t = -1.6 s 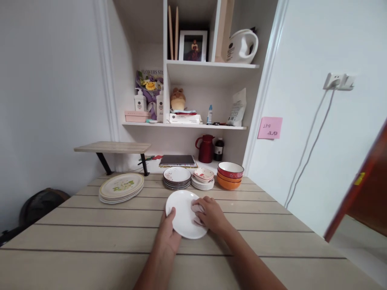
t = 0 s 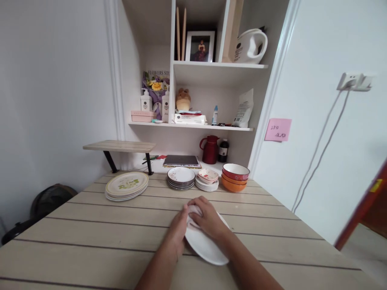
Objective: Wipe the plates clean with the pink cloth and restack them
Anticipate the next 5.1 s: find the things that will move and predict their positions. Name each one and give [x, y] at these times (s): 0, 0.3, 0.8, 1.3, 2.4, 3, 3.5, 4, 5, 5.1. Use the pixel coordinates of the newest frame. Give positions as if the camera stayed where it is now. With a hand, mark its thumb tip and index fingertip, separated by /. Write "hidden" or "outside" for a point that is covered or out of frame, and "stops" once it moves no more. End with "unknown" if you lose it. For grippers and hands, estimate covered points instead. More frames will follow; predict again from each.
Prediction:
plain white plate: [207, 236] [204, 230] [193, 218] [194, 218] [191, 209] [187, 216] [185, 220] [186, 218] [191, 213] [192, 213]
pink cloth: [194, 214] [204, 207] [197, 213] [193, 213] [202, 196] [196, 198] [183, 209] [191, 199] [194, 202] [191, 200]
left hand: [189, 204]/[197, 208] [192, 211]/[194, 209] [180, 206]/[184, 205] [182, 207]/[189, 205] [182, 209]/[179, 201] [197, 214]/[208, 205] [178, 222]/[185, 208] [185, 209]/[191, 191] [188, 209]/[192, 193] [187, 206]/[187, 191]
right hand: [194, 215]/[188, 208] [206, 212]/[202, 201] [201, 218]/[194, 206] [199, 206]/[197, 190] [198, 221]/[194, 202] [200, 227]/[194, 206] [203, 206]/[190, 206] [205, 204]/[190, 203] [207, 204]/[194, 203] [208, 203]/[194, 203]

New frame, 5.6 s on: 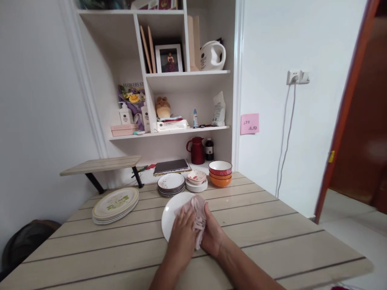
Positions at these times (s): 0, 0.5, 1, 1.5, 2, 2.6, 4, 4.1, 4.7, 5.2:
plain white plate: [183, 220] [183, 218] [183, 220] [185, 222] [181, 225] [183, 224] [184, 224] [184, 224] [184, 225] [183, 228]
pink cloth: [197, 216] [187, 235] [192, 230] [186, 216] [189, 230] [183, 219] [190, 229] [191, 233] [189, 227] [188, 221]
left hand: [194, 230]/[197, 212] [182, 259]/[191, 235] [190, 239]/[191, 219] [183, 215]/[180, 206] [184, 234]/[190, 215] [179, 222]/[176, 212] [180, 226]/[183, 231] [176, 217]/[179, 222] [184, 235]/[189, 230] [180, 212]/[183, 205]
right hand: [204, 202]/[184, 209] [201, 202]/[183, 211] [197, 206]/[184, 212] [198, 207]/[183, 209] [194, 207]/[182, 213] stops

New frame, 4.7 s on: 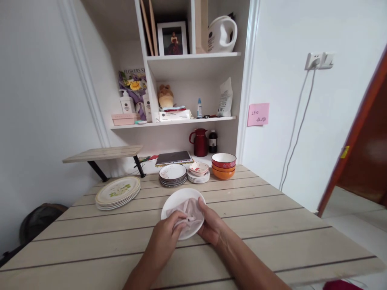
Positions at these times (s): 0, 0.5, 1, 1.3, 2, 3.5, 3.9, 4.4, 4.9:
plain white plate: [183, 214] [183, 217] [184, 214] [179, 222] [184, 215] [181, 215] [176, 227] [176, 227] [178, 223]
pink cloth: [188, 217] [188, 211] [189, 209] [192, 219] [175, 205] [185, 219] [184, 219] [173, 195] [182, 207]
left hand: [183, 224]/[189, 220] [180, 202]/[183, 196] [181, 212]/[190, 206] [183, 230]/[193, 215] [171, 216]/[174, 204] [184, 228]/[191, 219] [191, 225]/[198, 218] [173, 205]/[179, 192] [186, 213]/[191, 200]
right hand: [196, 198]/[184, 204] [195, 198]/[183, 203] [196, 198]/[185, 203] [195, 198]/[181, 206] [198, 197]/[183, 201] [198, 195]/[182, 202] [193, 199]/[177, 212] [194, 199]/[177, 207] [194, 198]/[177, 205]

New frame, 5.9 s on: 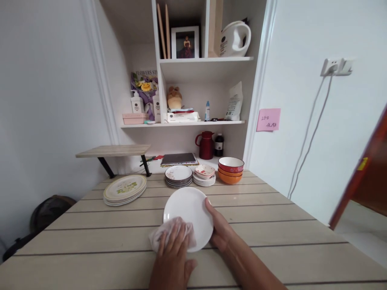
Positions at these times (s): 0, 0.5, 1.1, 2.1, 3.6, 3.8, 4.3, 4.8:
pink cloth: [173, 234] [192, 208] [177, 216] [186, 201] [180, 226] [190, 228] [192, 212] [195, 230]
left hand: [187, 255]/[193, 229] [199, 223]/[201, 202] [182, 229]/[181, 211] [189, 205]/[193, 191] [180, 228]/[182, 215] [187, 232]/[193, 216] [192, 205]/[194, 190] [185, 225]/[183, 210]

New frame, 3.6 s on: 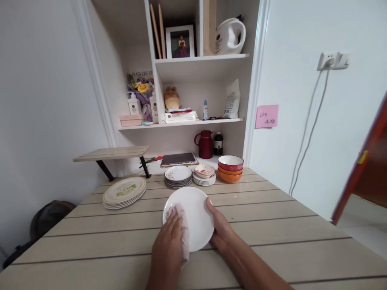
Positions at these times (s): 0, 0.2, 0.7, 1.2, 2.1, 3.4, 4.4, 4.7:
plain white plate: [189, 219] [188, 218] [186, 220] [188, 217] [191, 212] [186, 216] [189, 214] [190, 217]
pink cloth: [181, 228] [191, 230] [192, 213] [195, 231] [202, 213] [192, 218] [186, 229] [176, 209]
left hand: [180, 230]/[182, 217] [187, 234]/[194, 218] [192, 206]/[193, 190] [186, 227]/[183, 211] [167, 198]/[164, 193] [175, 204]/[186, 202] [169, 202]/[187, 201] [170, 201]/[185, 199]
right hand: [205, 199]/[192, 204] [204, 198]/[190, 205] [203, 199]/[189, 202] [206, 198]/[191, 203] [208, 198]/[194, 199] [200, 225]/[180, 214] [188, 225]/[184, 217] [178, 207]/[173, 199]

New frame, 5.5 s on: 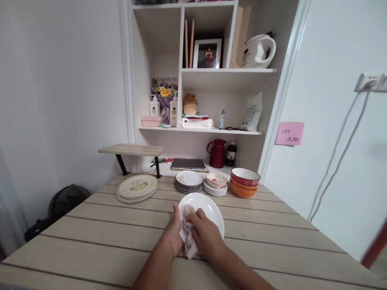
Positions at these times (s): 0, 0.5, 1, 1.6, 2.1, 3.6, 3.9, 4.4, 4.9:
pink cloth: [189, 230] [201, 205] [206, 227] [197, 195] [185, 232] [200, 198] [204, 225] [189, 208] [199, 207]
right hand: [197, 229]/[187, 221] [203, 204]/[197, 198] [209, 240]/[202, 218] [202, 205]/[198, 197] [191, 236]/[185, 231] [202, 202]/[198, 200] [208, 227]/[202, 223] [193, 211]/[188, 208] [201, 209]/[198, 206]

